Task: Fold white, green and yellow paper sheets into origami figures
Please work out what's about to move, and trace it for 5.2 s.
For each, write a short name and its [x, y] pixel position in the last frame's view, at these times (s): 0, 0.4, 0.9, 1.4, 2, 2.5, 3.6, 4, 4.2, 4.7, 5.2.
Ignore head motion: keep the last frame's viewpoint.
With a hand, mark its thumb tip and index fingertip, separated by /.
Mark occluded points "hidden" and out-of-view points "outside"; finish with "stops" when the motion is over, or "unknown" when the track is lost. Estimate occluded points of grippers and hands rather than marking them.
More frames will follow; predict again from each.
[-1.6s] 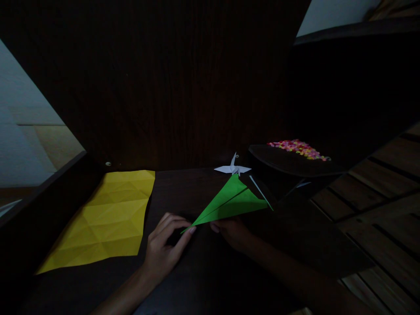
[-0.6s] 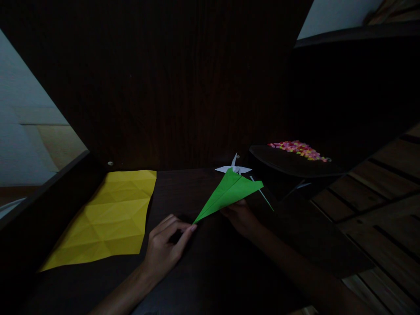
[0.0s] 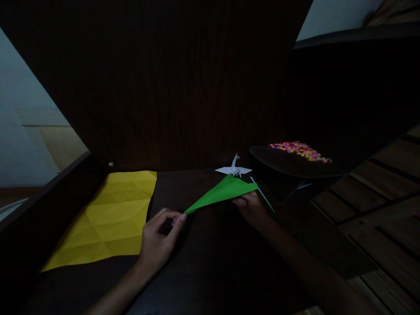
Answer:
green paper airplane: [222, 192] [216, 190] [215, 190] [211, 194] [205, 197] [195, 183] [204, 179] stops
yellow paper sheet: [110, 219] [110, 219] [110, 219] [110, 219] [110, 219] [110, 219] [110, 219] [110, 219] [110, 219] [125, 212] [123, 239]
left hand: [185, 217]/[183, 221] [176, 206]/[174, 211] [176, 205]/[173, 211] [169, 200]/[167, 199] [172, 202]/[170, 201] [168, 186]/[167, 186] [176, 179]/[180, 177] [178, 179]/[183, 175] [174, 178]/[178, 172] [126, 187]/[127, 183] [135, 216]/[131, 203]
right hand: [234, 192]/[237, 188] [233, 192]/[236, 194] [233, 191]/[234, 192] [231, 195]/[229, 193] [226, 198]/[225, 192] [228, 197]/[225, 196] [225, 202]/[221, 203] [224, 202]/[220, 203] [224, 202]/[220, 204] [222, 204]/[218, 206] [212, 217]/[207, 217]

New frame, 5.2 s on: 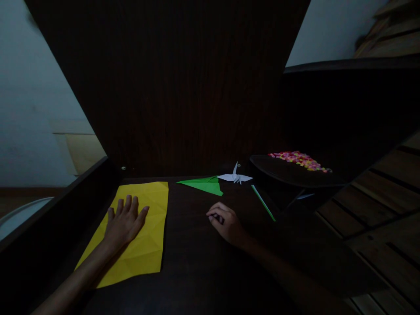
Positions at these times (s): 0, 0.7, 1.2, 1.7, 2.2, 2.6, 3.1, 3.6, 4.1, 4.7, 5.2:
yellow paper sheet: [135, 227] [144, 257] [143, 264] [161, 255] [187, 244] [202, 220] [204, 230] [203, 224] [204, 221] [202, 222] [197, 223]
left hand: [143, 214]/[139, 203] [160, 240]/[153, 219] [158, 255]/[151, 233] [149, 243]/[150, 245] [168, 216]/[164, 202] [188, 222]/[179, 202] [179, 231]/[174, 207] [204, 230]/[203, 209] [196, 231]/[197, 207] [182, 219]/[182, 198] [189, 260]/[199, 220]
right hand: [210, 217]/[206, 217] [177, 260]/[175, 226] [176, 254]/[173, 233] [188, 234]/[188, 235] [220, 202]/[223, 206] [228, 195]/[232, 193] [225, 211]/[229, 199] [205, 227]/[201, 207] [212, 230]/[212, 204] [222, 219]/[222, 203] [209, 210]/[207, 207]

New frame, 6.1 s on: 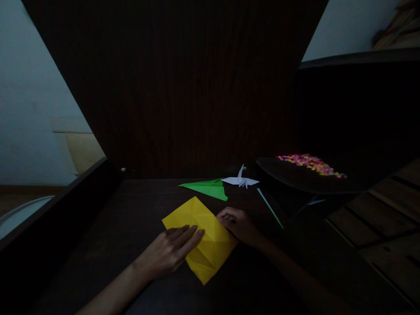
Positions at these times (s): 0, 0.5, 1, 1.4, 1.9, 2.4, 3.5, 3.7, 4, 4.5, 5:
yellow paper sheet: [201, 237] [197, 234] [190, 231] [174, 205] [188, 210] [200, 212] [203, 228] stops
left hand: [187, 249]/[204, 233] [182, 236]/[197, 223] [179, 238]/[188, 221] [175, 214]/[170, 206] [184, 221]/[178, 209] [179, 216]/[171, 196] [179, 231]/[183, 206] [179, 234]/[187, 209] [180, 236]/[194, 217] [180, 237]/[199, 225] [182, 238]/[201, 227]
right hand: [220, 218]/[217, 221] [219, 218]/[217, 220] [223, 211]/[220, 208] [218, 220]/[215, 209] [216, 219]/[213, 213] [223, 210]/[222, 206] [220, 223]/[218, 206] [219, 224]/[216, 206] [217, 228]/[212, 210] [217, 230]/[208, 217] [214, 233]/[206, 222]

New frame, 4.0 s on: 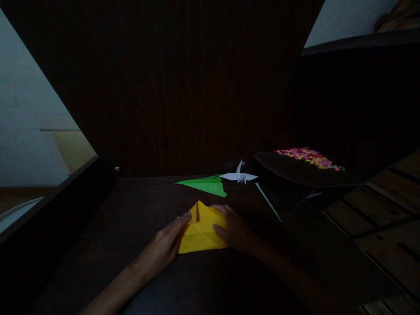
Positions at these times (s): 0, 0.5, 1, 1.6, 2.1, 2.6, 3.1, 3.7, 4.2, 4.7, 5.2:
left hand: [178, 236]/[192, 216] [178, 237]/[197, 224] [180, 238]/[199, 226] [186, 242]/[202, 225] [194, 248]/[206, 226] stops
right hand: [217, 226]/[211, 208] [216, 228]/[207, 215] [213, 231]/[205, 221] [209, 239]/[201, 219] [206, 257]/[200, 219] [206, 257]/[201, 220] [207, 253]/[200, 220] unknown

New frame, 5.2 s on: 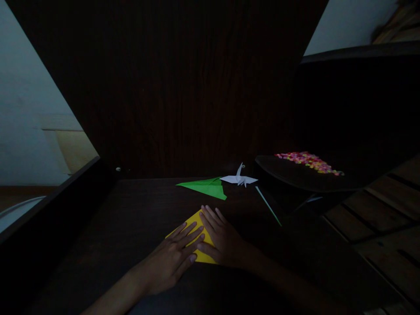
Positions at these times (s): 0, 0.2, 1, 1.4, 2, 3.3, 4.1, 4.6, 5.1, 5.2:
left hand: [194, 260]/[208, 240] [195, 260]/[209, 241] [195, 259]/[210, 237] [195, 260]/[209, 238] [196, 255]/[207, 233] [206, 226]/[204, 206] [192, 254]/[197, 224] [176, 275]/[184, 241] [176, 276]/[177, 243] [180, 272]/[184, 241]
right hand: [198, 247]/[198, 215] [197, 249]/[198, 215] [216, 277]/[212, 231] [231, 296]/[227, 245] [231, 273]/[228, 236] [197, 252]/[196, 217] [196, 255]/[198, 217] [196, 262]/[197, 218] unknown

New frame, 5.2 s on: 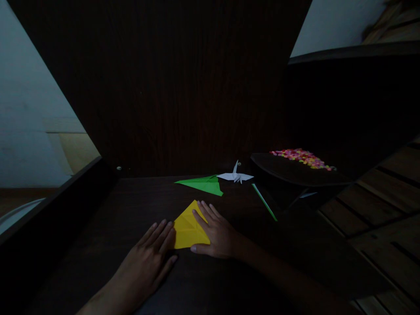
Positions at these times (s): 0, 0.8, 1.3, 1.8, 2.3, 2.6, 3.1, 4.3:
left hand: [176, 259]/[181, 232] [184, 245]/[193, 229] [181, 238]/[191, 223] [182, 235]/[193, 222] [187, 234]/[195, 222] [188, 234]/[194, 227] [188, 232]/[193, 228] [184, 231]/[192, 223]

